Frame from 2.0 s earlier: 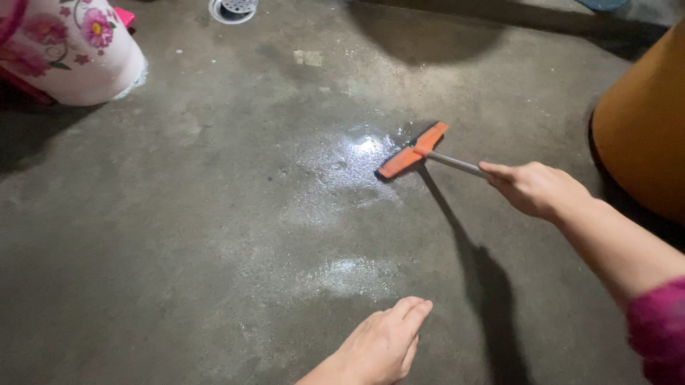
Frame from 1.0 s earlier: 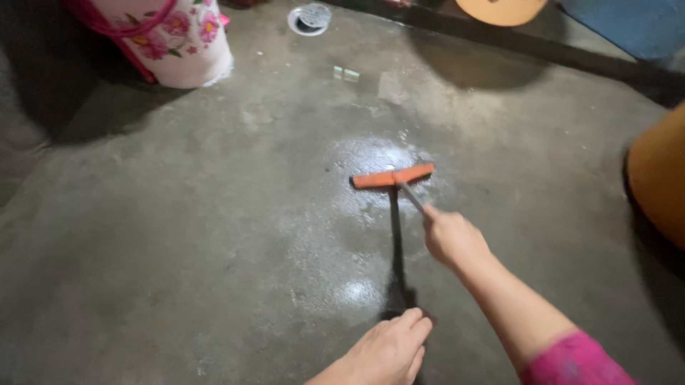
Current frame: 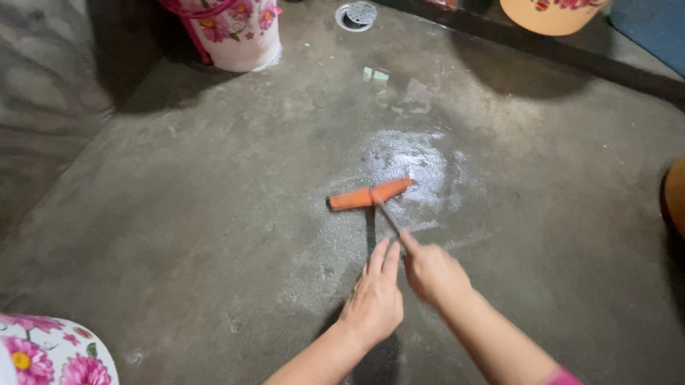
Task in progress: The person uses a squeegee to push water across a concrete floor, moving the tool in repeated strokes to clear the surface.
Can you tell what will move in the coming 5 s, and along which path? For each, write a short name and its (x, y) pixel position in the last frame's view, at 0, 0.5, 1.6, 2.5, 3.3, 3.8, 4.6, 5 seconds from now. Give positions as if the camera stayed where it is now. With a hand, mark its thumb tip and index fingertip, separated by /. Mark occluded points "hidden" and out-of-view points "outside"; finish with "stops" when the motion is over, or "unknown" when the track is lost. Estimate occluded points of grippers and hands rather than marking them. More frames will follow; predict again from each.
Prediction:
orange squeegee with metal handle: (375, 197) (318, 198) (264, 245) (241, 270) (335, 290) (335, 236) (396, 278) (391, 225)
left hand: (391, 288)/(391, 245) (345, 304)/(341, 267) (320, 290)/(322, 286) (318, 310)/(317, 310) (395, 364)/(402, 355) (394, 297)/(396, 294) (441, 380)/(442, 372) (430, 295)/(440, 287)
right hand: (409, 257)/(405, 231) (356, 254)/(355, 229) (323, 295)/(329, 296) (310, 321)/(320, 324) (396, 369)/(395, 358) (388, 297)/(395, 300) (442, 377)/(437, 360) (434, 292)/(436, 291)

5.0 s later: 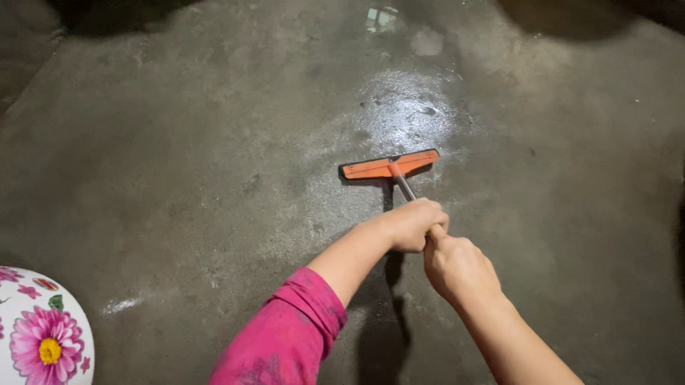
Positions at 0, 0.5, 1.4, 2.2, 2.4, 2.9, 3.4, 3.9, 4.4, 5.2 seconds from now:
orange squeegee with metal handle: (394, 169) (426, 219) (415, 201) (467, 176) (480, 243) (536, 214) (583, 219) (622, 265) (608, 339) (659, 317)
left hand: (429, 246)/(440, 239) (455, 311)/(462, 304) (399, 276)/(412, 244) (450, 251)/(460, 225) (451, 324)/(466, 292) (507, 305)/(515, 274) (559, 295)/(568, 268) (574, 349)/(593, 319) outside outside/(596, 368)
right hand: (434, 242)/(436, 242) (456, 314)/(459, 308) (385, 241)/(386, 232) (439, 223)/(435, 209) (438, 302)/(442, 291) (498, 257)/(497, 250) (542, 253)/(543, 248) (562, 300)/(565, 296) (560, 378)/(562, 376) (596, 342)/(601, 331)

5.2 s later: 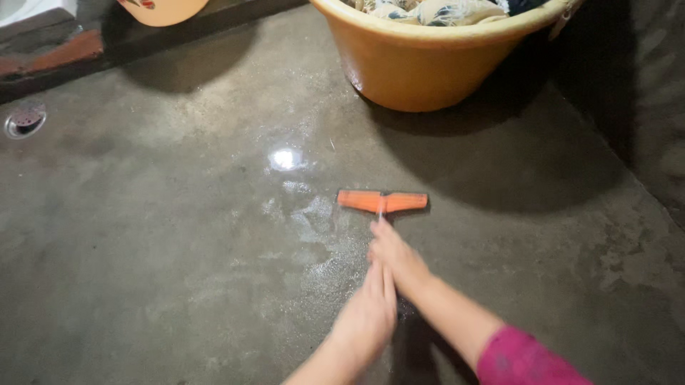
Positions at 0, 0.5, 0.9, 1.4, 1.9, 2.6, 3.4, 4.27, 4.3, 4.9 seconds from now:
orange squeegee with metal handle: (382, 204) (414, 238) (402, 187) (374, 244) (366, 228) (369, 238) (410, 203) (466, 213) (463, 221) (395, 189)
left hand: (381, 305)/(379, 270) (432, 339)/(427, 318) (379, 289)/(369, 264) (398, 347)/(407, 341) (394, 318)/(408, 322) (395, 327)/(407, 330) (415, 279)/(429, 299) (455, 294)/(464, 316) (453, 306)/(463, 328) (435, 267)/(437, 264)
right hand: (374, 251)/(372, 241) (415, 300)/(417, 296) (393, 247)/(378, 243) (387, 298)/(389, 278) (380, 271)/(379, 249) (380, 280)/(380, 255) (410, 236)/(414, 218) (457, 252)/(466, 236) (455, 263)/(465, 246) (410, 254)/(409, 249)

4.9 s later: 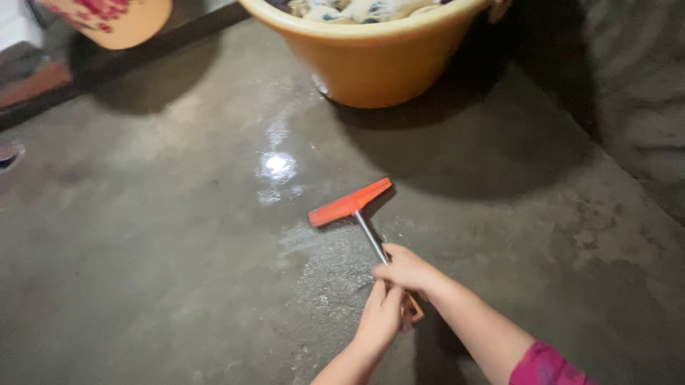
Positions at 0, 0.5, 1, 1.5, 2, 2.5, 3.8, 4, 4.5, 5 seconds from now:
orange squeegee with metal handle: (354, 206) (349, 217) (311, 211) (266, 227) (212, 227) (152, 245) (49, 380) outside outside (79, 374)
left hand: (396, 284)/(400, 280) (381, 277)/(381, 255) (366, 248)/(361, 222) (327, 266)/(321, 251) (271, 259)/(263, 247) (214, 268)/(208, 258) (135, 373)/(128, 366) outside outside (156, 366)/(152, 359)
right hand: (374, 271)/(375, 265) (404, 267)/(391, 246) (362, 248)/(366, 243) (310, 272)/(310, 258) (252, 266)/(258, 255) (198, 277)/(204, 268) (126, 384)/(124, 373) outside outside (148, 381)/(155, 367)

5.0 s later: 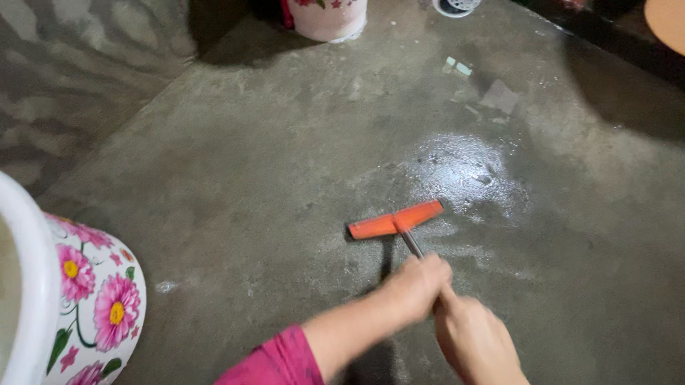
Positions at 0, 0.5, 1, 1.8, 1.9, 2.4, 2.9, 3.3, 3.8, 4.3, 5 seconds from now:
orange squeegee with metal handle: (399, 224) (442, 196) (478, 220) (557, 219) (559, 239) (610, 269) outside outside outside outside (587, 274)
left hand: (438, 290)/(441, 281) (474, 257)/(475, 252) (509, 288)/(509, 285) (575, 300)/(581, 291) (579, 322)/(584, 311) (618, 358)/(627, 347) outside outside outside outside outside
right hand: (441, 304)/(442, 293) (478, 264)/(475, 261) (511, 301)/(510, 293) (587, 304)/(584, 296) (587, 330)/(585, 324) (619, 365)/(623, 360) outside outside outside outside (529, 355)/(538, 339)

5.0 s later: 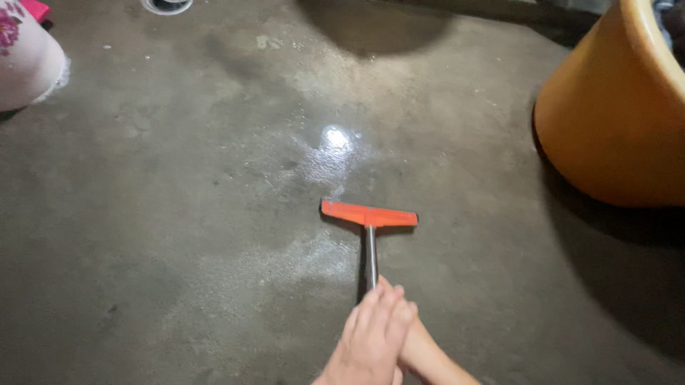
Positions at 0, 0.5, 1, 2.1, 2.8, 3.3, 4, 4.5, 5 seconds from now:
orange squeegee with metal handle: (369, 218) (366, 184) (375, 172) (465, 112) (498, 135) (445, 128) (381, 134) (312, 206) (254, 212)
left hand: (408, 347)/(414, 304) (386, 286)/(390, 238) (383, 254)/(383, 230) (476, 177)/(479, 163) (500, 210)/(504, 197) (467, 208)/(468, 195) (393, 213)/(399, 196) (331, 301)/(330, 271) (295, 294)/(291, 282)
right hand: (373, 306)/(376, 287) (366, 245)/(363, 251) (370, 225)/(367, 208) (443, 155)/(439, 141) (480, 164)/(476, 151) (431, 171)/(424, 160) (367, 185)/(364, 173) (305, 263)/(300, 247) (265, 262)/(255, 257)

